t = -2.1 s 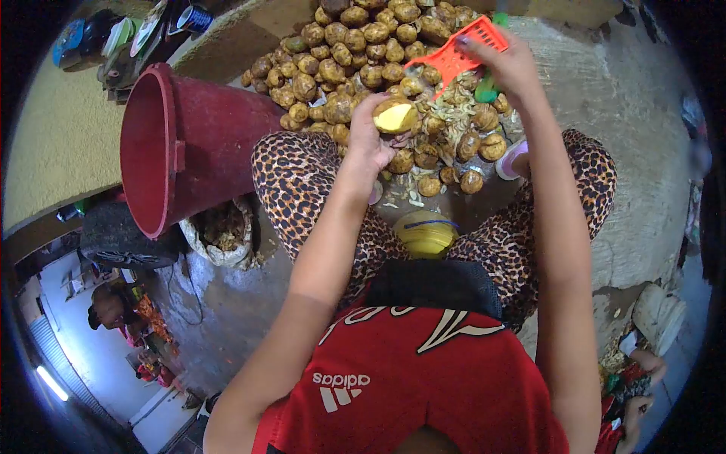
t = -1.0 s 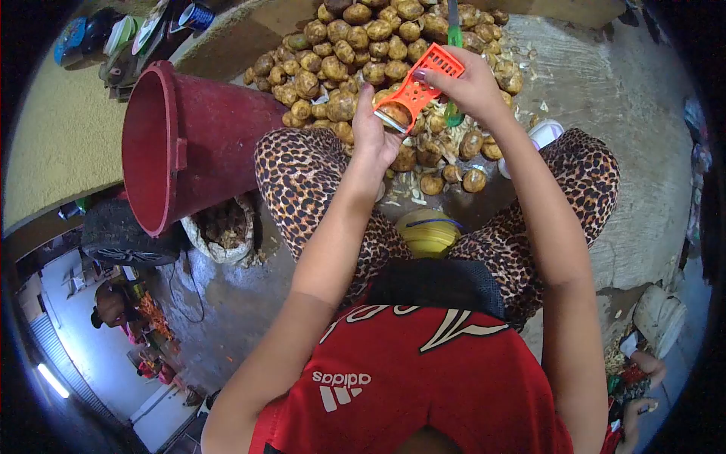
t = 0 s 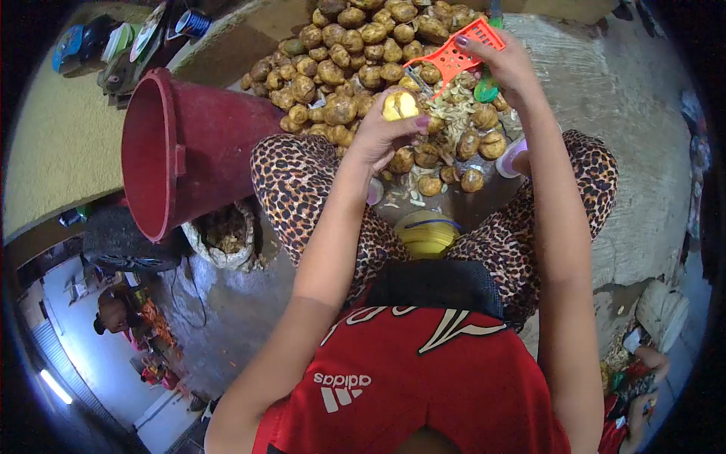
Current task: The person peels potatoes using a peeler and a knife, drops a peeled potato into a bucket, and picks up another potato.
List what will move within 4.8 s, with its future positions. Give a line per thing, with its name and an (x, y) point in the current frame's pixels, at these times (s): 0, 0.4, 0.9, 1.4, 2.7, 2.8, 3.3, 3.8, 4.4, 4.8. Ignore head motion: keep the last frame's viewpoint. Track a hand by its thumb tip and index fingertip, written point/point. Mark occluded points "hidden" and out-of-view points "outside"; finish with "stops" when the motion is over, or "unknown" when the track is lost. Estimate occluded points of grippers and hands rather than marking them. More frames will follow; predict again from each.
orange plastic peeler: (454, 57) (444, 81) (473, 53) (437, 69) (446, 55) (422, 83) (414, 94) (444, 64) (467, 49) (465, 55)
green-handled knife: (492, 48) (473, 47) (508, 57) (478, 39) (489, 35) (465, 45) (450, 50) (485, 47) (503, 53) (502, 54)
peeled yellow potato: (400, 108) (415, 122) (414, 125) (395, 114) (386, 114) (389, 113) (381, 108) (384, 112) (390, 113) (387, 118)
left hand: (417, 116)/(413, 98) (431, 152)/(425, 106) (429, 157)/(426, 107) (368, 82)/(414, 90) (372, 93)/(393, 95) (372, 93)/(395, 96) (357, 86)/(389, 83) (369, 88)/(389, 89) (369, 90)/(394, 93) (370, 92)/(393, 95)
right hand: (459, 42)/(461, 43) (444, 61)/(450, 55) (471, 42)/(477, 43) (439, 57)/(444, 58) (452, 41)/(455, 39) (430, 65)/(434, 61) (416, 82)/(420, 78) (449, 54)/(456, 50) (474, 36)/(475, 36) (464, 45)/(465, 43)

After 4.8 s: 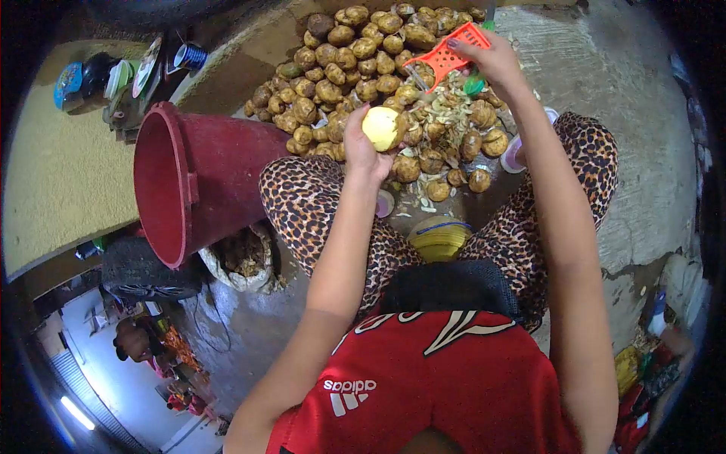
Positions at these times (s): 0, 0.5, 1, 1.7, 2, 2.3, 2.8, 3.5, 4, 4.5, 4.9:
orange plastic peeler: (447, 57) (438, 64) (471, 46) (443, 57) (440, 64) (407, 107) (422, 87) (411, 98) (431, 67) (421, 97) (437, 71)
green-handled knife: (482, 50) (472, 42) (509, 26) (483, 34) (482, 41) (439, 62) (452, 48) (443, 53) (467, 43) (445, 53) (470, 46)
left hand: (364, 105)/(385, 106) (368, 109)/(391, 107) (372, 109)/(391, 109) (362, 105)/(382, 107) (360, 101)/(379, 103) (360, 104)/(374, 104) (366, 106)/(379, 103) (360, 101)/(384, 101) (368, 107)/(380, 106) (379, 103)/(396, 102) (377, 105)/(396, 109)
right hand: (444, 47)/(446, 45) (439, 52)/(442, 50) (467, 31)/(474, 25) (445, 44)/(448, 40) (444, 49)/(448, 44) (403, 99)/(412, 91) (421, 72)/(428, 68) (414, 83)/(416, 72) (433, 53)/(436, 49) (420, 79)/(421, 71) (438, 61)/(441, 50)

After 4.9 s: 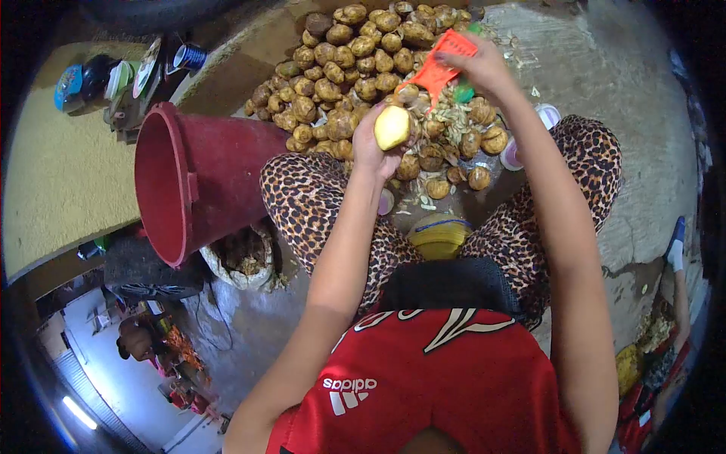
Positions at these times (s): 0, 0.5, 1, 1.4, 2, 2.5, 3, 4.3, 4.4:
orange plastic peeler: (439, 68) (405, 98) (424, 68) (436, 63) (413, 98) (414, 97) (444, 57) (434, 74) (441, 63)
green-handled knife: (472, 43) (441, 54) (464, 32) (470, 37) (441, 46) (443, 49) (486, 31) (464, 36) (478, 30)
left hand: (379, 103)/(398, 106) (360, 105)/(384, 99) (373, 106)/(391, 106) (381, 102)/(399, 106) (381, 102)/(405, 104) (385, 107)/(407, 112) (372, 99)/(400, 106) stops
right hand: (440, 58)/(443, 47) (409, 84)/(413, 75) (427, 54)/(432, 43) (440, 46)/(441, 39) (414, 86)/(415, 66) (413, 82)/(414, 63) (447, 42)/(452, 38) (439, 55)/(443, 40) (440, 56)/(444, 43)

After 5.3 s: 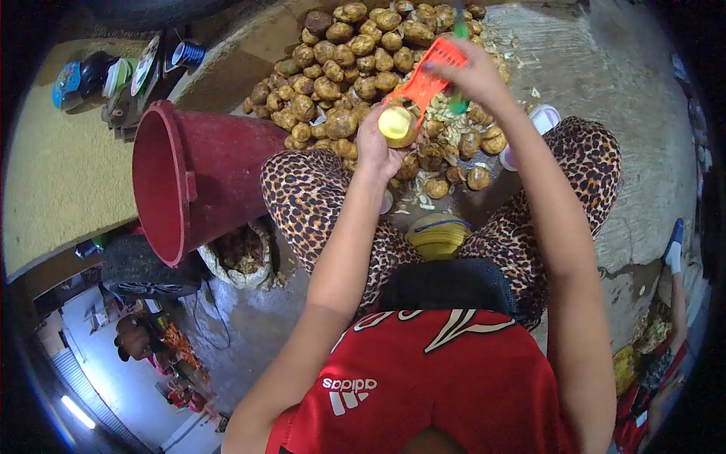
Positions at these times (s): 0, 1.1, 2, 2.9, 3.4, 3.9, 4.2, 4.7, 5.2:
orange plastic peeler: (427, 82) (417, 93) (435, 74) (450, 62) (443, 70) (453, 53) (411, 97) (440, 65) (427, 75)
green-handled knife: (459, 41) (451, 49) (462, 50) (483, 41) (480, 38) (492, 35) (445, 47) (480, 33) (460, 39)
peeled yellow potato: (397, 125) (392, 121) (409, 121) (404, 124) (406, 113) (394, 114) (388, 121) stops
left hand: (381, 104)/(408, 105) (365, 95)/(390, 96) (432, 141)/(415, 106) (422, 146)/(410, 110) (416, 133)/(413, 105) (378, 99)/(394, 99) (364, 98)/(378, 98) (372, 103)/(384, 105) (373, 99)/(390, 104)
right hand: (431, 64)/(437, 52) (419, 79)/(423, 68) (436, 59)/(432, 50) (453, 53)/(456, 38) (450, 51)/(454, 42) (459, 37)/(459, 28) (411, 80)/(418, 70) (443, 48)/(449, 45) (431, 63)/(434, 49)

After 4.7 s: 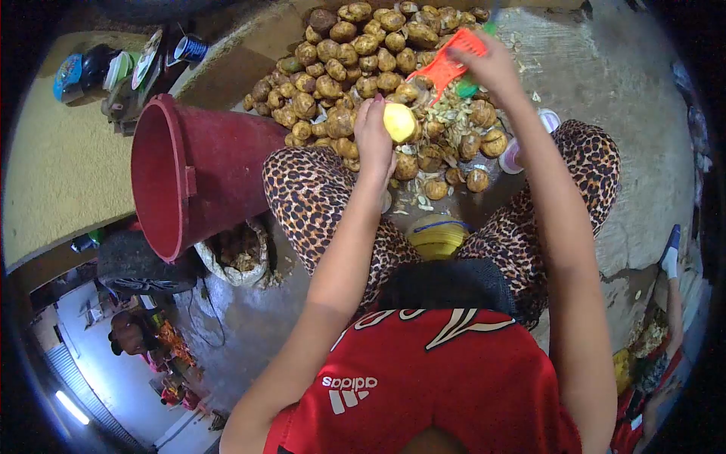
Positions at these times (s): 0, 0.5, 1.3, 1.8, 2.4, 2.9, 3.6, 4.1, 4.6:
orange plastic peeler: (446, 66) (433, 76) (433, 84) (454, 59) (424, 102) (426, 86) (419, 100) (459, 46) (437, 67)
green-handled knife: (485, 36) (467, 41) (459, 42) (495, 37) (445, 49) (458, 45) (441, 44) (497, 33) (478, 38)
left hand: (377, 101)/(389, 103) (378, 98)/(395, 103) (391, 100)/(406, 109) (378, 94)/(409, 106) (396, 101)/(418, 111) (380, 93)/(414, 94) (390, 95)/(415, 102) (400, 99)/(423, 114) (375, 98)/(404, 99)
right hand: (449, 50)/(455, 47) (438, 63)/(441, 51) (436, 66)/(436, 56) (457, 45)/(460, 39) (430, 75)/(434, 55) (429, 65)/(432, 62) (418, 83)/(423, 70) (450, 45)/(456, 32) (444, 50)/(446, 43)

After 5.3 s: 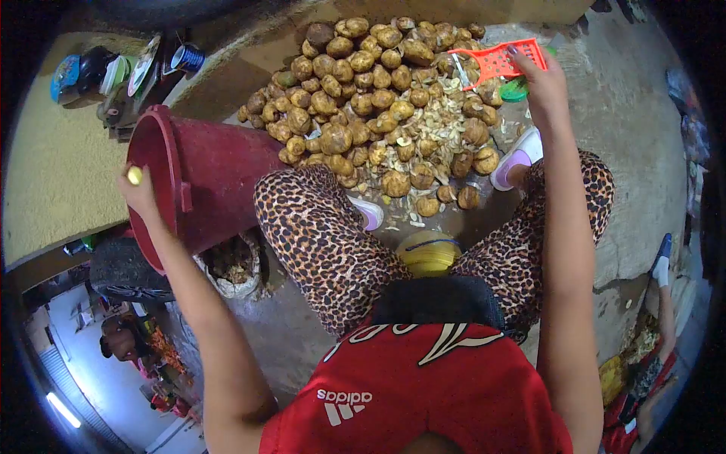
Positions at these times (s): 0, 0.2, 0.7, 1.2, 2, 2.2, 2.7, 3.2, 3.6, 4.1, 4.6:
orange plastic peeler: (499, 62) (494, 65) (507, 65) (495, 110) (475, 112) (466, 105) (433, 192) (425, 198) (419, 200) (425, 187) (431, 180)
green-handled knife: (529, 79) (522, 82) (533, 79) (511, 73) (489, 71) (495, 71) (462, 143) (427, 152) (407, 155) (419, 142) (425, 136)
large brown unpeeled potato: hidden hidden hidden hidden (356, 48) (350, 103) (373, 163) (366, 154) (361, 138) (384, 161) (382, 157)
left hand: (143, 165)/(131, 166) (190, 210)/(191, 210) (167, 194)/(163, 192) (358, 38)/(366, 21) (333, 51)/(361, 30) (311, 85)/(359, 78) (345, 153)/(367, 140) (346, 150)/(366, 133) (341, 140)/(350, 126) (389, 175)/(386, 134) (395, 177)/(386, 138)
right hand: (512, 50)/(513, 47) (507, 51)/(509, 49) (520, 50)/(523, 49) (497, 99)/(504, 90) (474, 100)/(481, 97) (470, 83)/(471, 83) (436, 180)/(440, 172) (429, 198)/(430, 184) (425, 203)/(424, 191) (434, 188)/(436, 183) (437, 185)/(442, 177)

